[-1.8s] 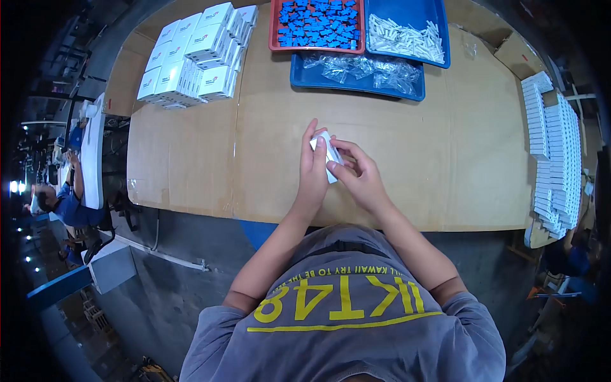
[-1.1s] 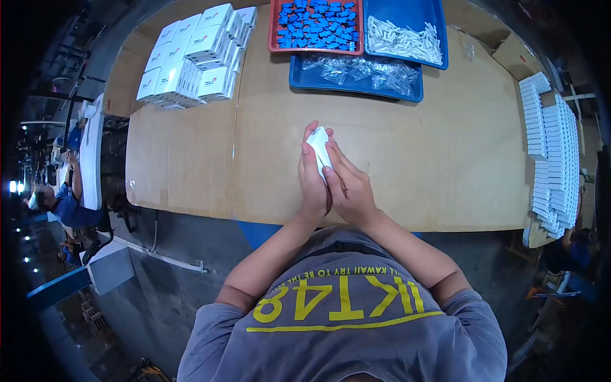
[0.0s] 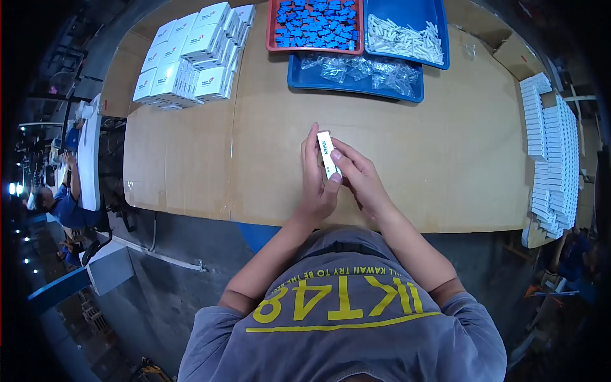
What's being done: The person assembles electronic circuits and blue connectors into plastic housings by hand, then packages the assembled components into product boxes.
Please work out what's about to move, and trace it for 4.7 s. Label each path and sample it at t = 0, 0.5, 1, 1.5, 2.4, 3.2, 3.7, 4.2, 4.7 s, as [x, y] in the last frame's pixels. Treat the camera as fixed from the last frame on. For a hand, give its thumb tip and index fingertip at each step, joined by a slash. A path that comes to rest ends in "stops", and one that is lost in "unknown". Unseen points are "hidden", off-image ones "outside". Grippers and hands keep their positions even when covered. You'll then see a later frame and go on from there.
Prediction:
white square housing base with circuit: [327, 156] [322, 161] [325, 154] [330, 172] [340, 162] [329, 135] stops
white square housing cover: [332, 155] [328, 159] [334, 153] [341, 175] [375, 142] [365, 137] stops
small clear plastic bag: hidden hidden hidden hidden hidden hidden hidden [338, 132] [334, 155]
left hand: [339, 170]/[313, 127] [319, 170]/[319, 137] [331, 174]/[313, 132] [320, 149]/[352, 154] [316, 149]/[340, 144] [336, 170]/[332, 150] [335, 171]/[329, 147] [329, 136]/[332, 128] [324, 139]/[327, 142]
right hand: [337, 153]/[328, 147] [328, 165]/[324, 146] [335, 153]/[326, 146] [333, 195]/[333, 149] [379, 144]/[386, 131] [364, 146]/[365, 137] [317, 94]/[336, 85] [345, 131]/[348, 118] [350, 148]/[348, 146]

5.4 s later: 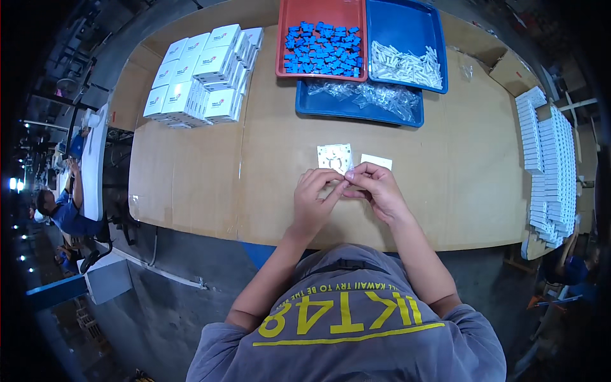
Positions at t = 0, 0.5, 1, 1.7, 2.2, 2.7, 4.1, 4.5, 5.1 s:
small clear plastic bag: [345, 182] [345, 180] [342, 181] [336, 193] [335, 195] [346, 203] [345, 204] [340, 200] [335, 186]
small metal screw: hidden hidden hidden hidden hidden hidden hidden [403, 57] [365, 155]
left hand: [345, 185]/[341, 179] [338, 180]/[337, 179] [331, 170]/[338, 170] [345, 203]/[344, 180] [349, 199]/[345, 179] [348, 193]/[357, 197] [346, 202]/[354, 199] [335, 189]/[352, 197] [322, 174]/[347, 178]
right hand: [351, 175]/[349, 176] [352, 171]/[353, 169] [348, 179]/[345, 173] [349, 187]/[346, 187] [347, 188]/[338, 190] [356, 176]/[337, 184] [402, 68]/[402, 66] [408, 51]/[402, 51] [370, 154]/[368, 149]

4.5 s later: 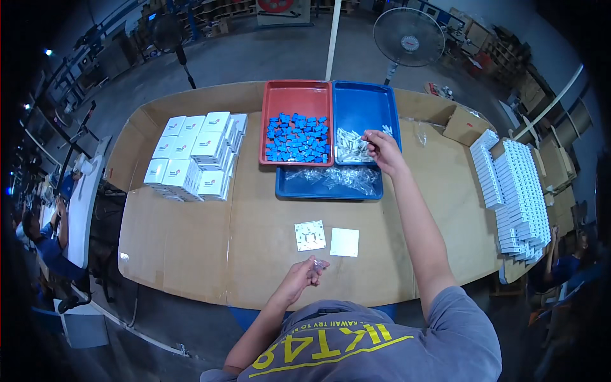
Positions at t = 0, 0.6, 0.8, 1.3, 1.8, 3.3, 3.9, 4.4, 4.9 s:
small clear plastic bag: [317, 267] [312, 256] [312, 262] [319, 263] [320, 265] [312, 264] [308, 262] [316, 259] [325, 267]
small metal screw: [365, 139] [336, 228] [331, 240] [320, 254] [321, 269] hidden hidden hidden hidden
white plastic wall plug: hidden hidden hidden hidden hidden [382, 129] [388, 125] [338, 242] [328, 259]
left hand: [312, 259]/[327, 265] [301, 247]/[321, 248] [303, 249]/[322, 251] [311, 252]/[327, 255] [312, 251]/[328, 251] [303, 255]/[320, 255] [297, 253]/[315, 251] [305, 250]/[324, 251] [318, 257]/[334, 261]
right hand: [368, 134]/[363, 134] [339, 227]/[338, 223] [336, 239]/[334, 236] [327, 254]/[323, 254] [318, 248]/[315, 259] [385, 132]/[384, 128] [391, 128]/[388, 120] [343, 241]/[343, 237] [333, 259]/[331, 255]

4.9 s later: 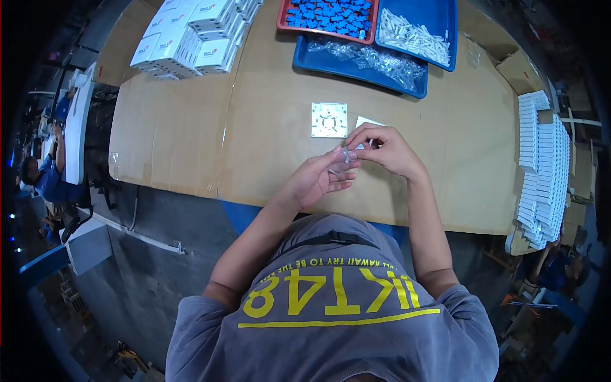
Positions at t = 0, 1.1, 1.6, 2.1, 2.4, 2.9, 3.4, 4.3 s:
small clear plastic bag: [341, 162] [339, 163] [332, 159] [329, 158] [332, 161] [326, 158] [321, 150] [334, 159]
white plastic wall plug: [347, 153] [334, 168] [326, 167] [324, 165] [322, 164] [319, 161] [316, 158] [328, 167]
small metal screw: hidden hidden hidden hidden hidden [413, 26] [400, 81] [335, 147]
left hand: [333, 148]/[352, 157] [330, 147]/[348, 151] [323, 146]/[343, 152] [321, 145]/[342, 150] [327, 154]/[339, 151] [320, 148]/[335, 148] [309, 137]/[328, 138] [327, 146]/[343, 150]
right hand: [353, 154]/[351, 149] [342, 142]/[332, 152] [360, 113]/[353, 121] [407, 42]/[409, 41] [406, 45]/[406, 44] [417, 28]/[416, 28] [402, 84]/[401, 81] [342, 149]/[336, 148]

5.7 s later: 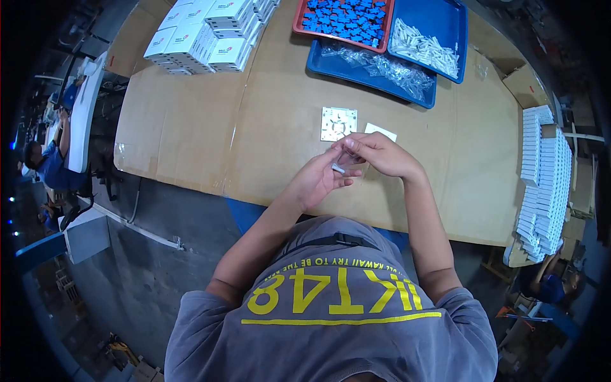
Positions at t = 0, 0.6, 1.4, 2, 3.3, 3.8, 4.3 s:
small clear plastic bag: [345, 161] [342, 160] [338, 169] [335, 160] [347, 165] [346, 175] [351, 170]
white plastic wall plug: [338, 169] [335, 169] [331, 173] hidden [341, 173] [338, 181] [346, 179]
white plastic wall plug: hidden hidden [434, 45] [434, 21] [357, 153] [344, 179] [350, 177]
left hand: [335, 147]/[351, 150] [334, 150]/[352, 152] [334, 162]/[346, 159] [330, 153]/[343, 151] [340, 149]/[358, 155] [341, 155]/[357, 160] [349, 160]/[365, 162]
right hand: [346, 142]/[338, 154] [379, 112]/[372, 116] [436, 45]/[436, 42] [440, 27]/[436, 24] [365, 155]/[364, 149] [356, 166]/[346, 167] [356, 154]/[348, 158]

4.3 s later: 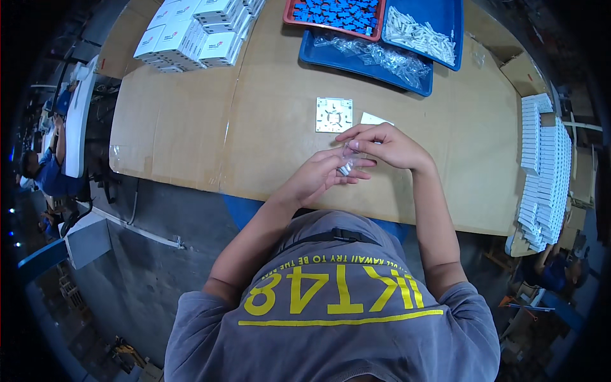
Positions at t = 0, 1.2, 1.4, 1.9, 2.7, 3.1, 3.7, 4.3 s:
small clear plastic bag: [347, 161] [329, 158] [334, 154] [337, 164] [349, 154] [344, 158] [348, 155] [341, 147]
white plastic wall plug: [343, 171] [321, 164] [324, 166] [331, 172] [342, 163] [340, 166] [344, 165] [340, 159]
white plastic wall plug: [347, 168] [325, 161] [328, 164] [334, 171] [344, 160] [342, 163] [347, 164] [341, 157]
white plastic wall plug: hidden hidden [429, 51] [456, 43] [357, 140] [350, 149] [347, 161] [339, 155]
left hand: [346, 151]/[362, 152] [337, 157]/[340, 143] [334, 157]/[342, 144] [333, 149]/[350, 154] [335, 137]/[357, 142] [337, 142]/[355, 147] [344, 149]/[358, 155] [336, 142]/[338, 135]
right hand: [352, 145]/[345, 149] [427, 51]/[430, 54] [424, 51]/[428, 55] [460, 48]/[454, 45] [372, 136]/[370, 133] [355, 147]/[353, 146] [361, 152]/[359, 149] [346, 143]/[349, 125]

